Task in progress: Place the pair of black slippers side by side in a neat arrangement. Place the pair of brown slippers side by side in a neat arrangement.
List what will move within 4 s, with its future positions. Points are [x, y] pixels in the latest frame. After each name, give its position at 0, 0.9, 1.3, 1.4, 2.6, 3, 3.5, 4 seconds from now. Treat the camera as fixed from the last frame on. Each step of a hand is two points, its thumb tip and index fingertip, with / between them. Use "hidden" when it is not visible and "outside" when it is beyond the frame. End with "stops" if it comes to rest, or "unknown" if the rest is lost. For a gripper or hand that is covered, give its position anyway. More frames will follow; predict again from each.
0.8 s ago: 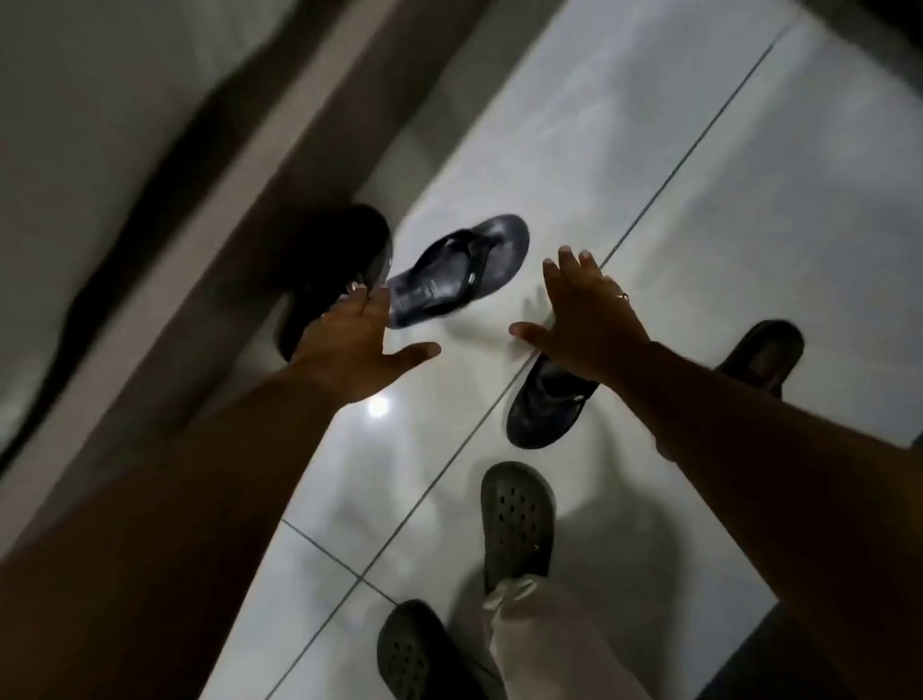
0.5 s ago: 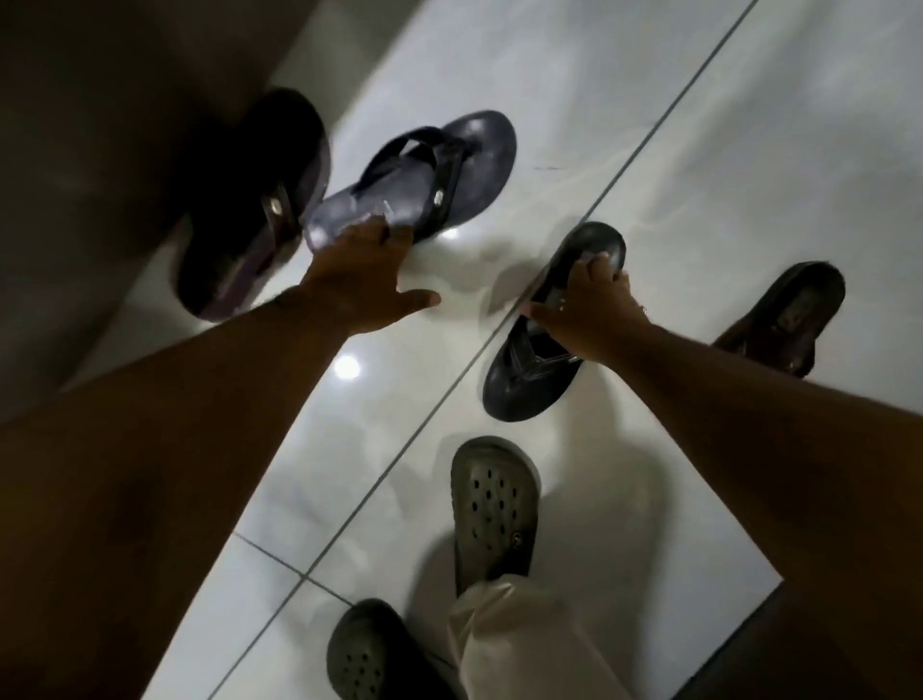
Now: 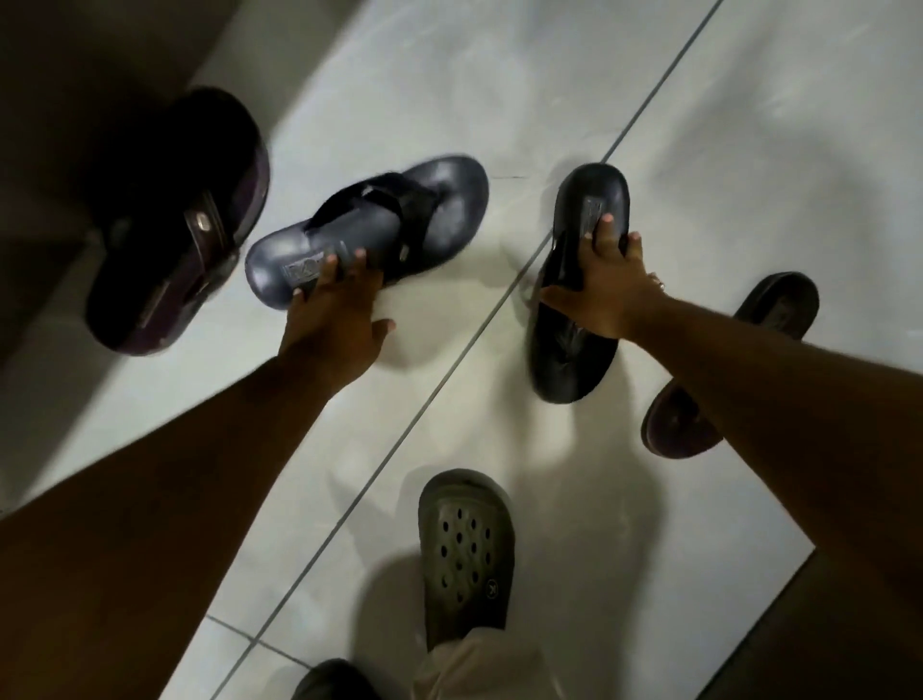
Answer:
black flip-flop slipper: [369, 231] [441, 228] [450, 211] stops
black flip-flop slipper: [580, 283] [516, 129] [511, 133] [508, 133] [516, 171] stops
brown flip-flop slipper: [179, 221] [179, 221] [179, 221] [179, 221] [260, 368] [227, 511] [249, 454] [257, 443]
brown flip-flop slipper: [730, 365] [730, 365] [730, 365] [730, 365] [496, 467] [403, 498] [341, 429] [286, 429]
left hand: [386, 319]/[365, 252] [412, 276]/[414, 248] [420, 269]/[433, 213] [412, 280]/[427, 212] [216, 497]/[218, 420] [217, 603]/[201, 501] [289, 515]/[260, 441] [289, 497]/[263, 431]
right hand: [541, 294]/[582, 230] [527, 191]/[526, 141] [523, 187]/[531, 120] [544, 184]/[575, 115] [491, 462]/[516, 406] [416, 511]/[405, 448] [380, 418]/[342, 349] [325, 433]/[313, 349]

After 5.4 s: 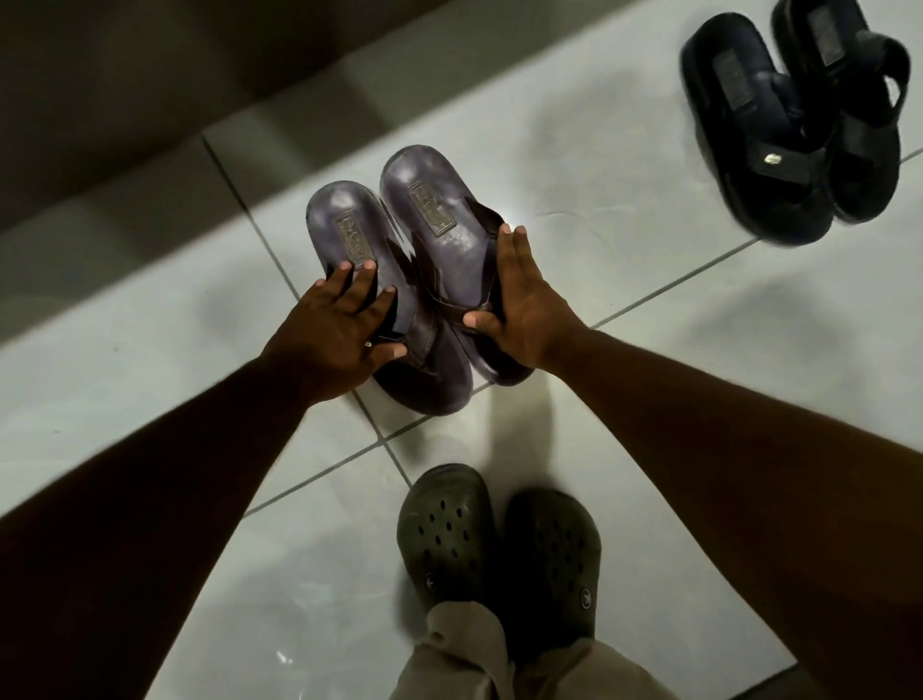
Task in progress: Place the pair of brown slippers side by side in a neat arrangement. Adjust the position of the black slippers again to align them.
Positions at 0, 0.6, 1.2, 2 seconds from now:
black flip-flop slipper: [756, 130] [756, 130] [757, 135] [816, 66]
black flip-flop slipper: [842, 101] [842, 101] [852, 81] outside
brown flip-flop slipper: [388, 299] [391, 266] [391, 266] hidden
brown flip-flop slipper: [457, 264] [463, 228] [463, 228] hidden
left hand: [403, 347]/[387, 290] [456, 337]/[408, 239] [793, 187]/[791, 93] [897, 96]/[898, 34]
right hand: [464, 317]/[507, 229] [565, 281]/[625, 194] [873, 137]/[892, 85] outside

